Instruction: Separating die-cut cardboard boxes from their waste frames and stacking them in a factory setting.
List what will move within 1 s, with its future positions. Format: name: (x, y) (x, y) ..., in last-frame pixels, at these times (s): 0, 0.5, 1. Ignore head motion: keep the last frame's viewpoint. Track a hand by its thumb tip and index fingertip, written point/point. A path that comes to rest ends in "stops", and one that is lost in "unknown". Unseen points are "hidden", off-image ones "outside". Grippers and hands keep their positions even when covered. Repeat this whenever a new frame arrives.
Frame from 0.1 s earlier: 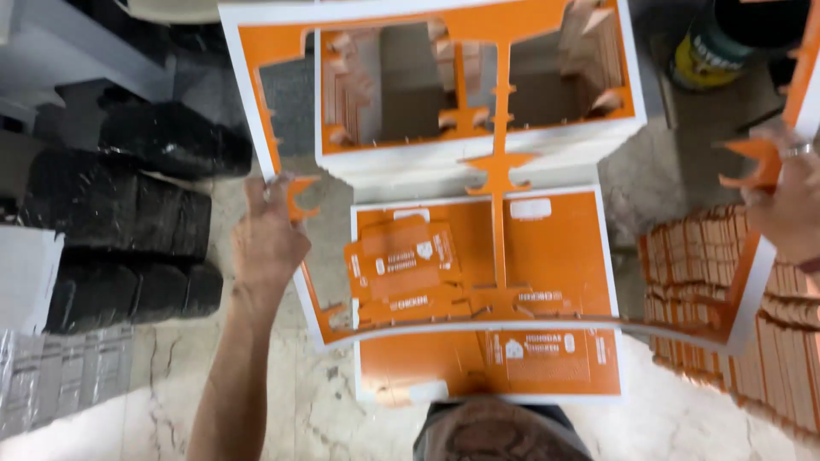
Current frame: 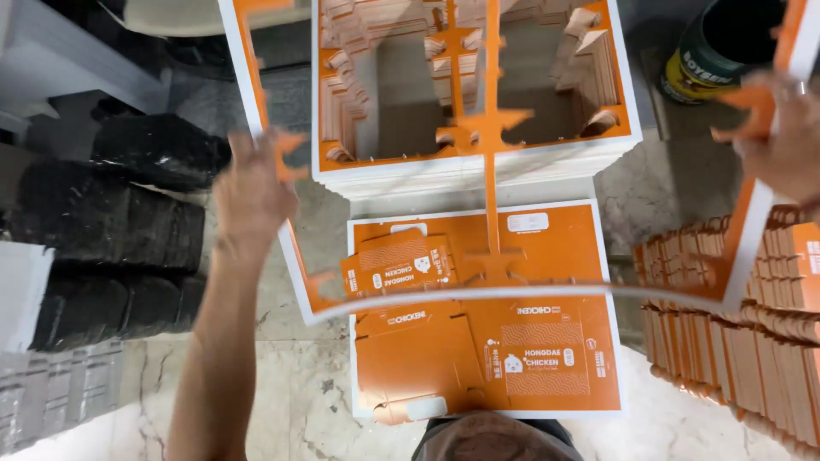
orange and white cardboard waste frame: (489, 125) (458, 7) (459, 31)
left hand: (275, 191)/(289, 139) (291, 48)/(295, 2) (336, 66)/(336, 34)
right hand: (748, 133)/(748, 85) outside (607, 38)/(627, 19)

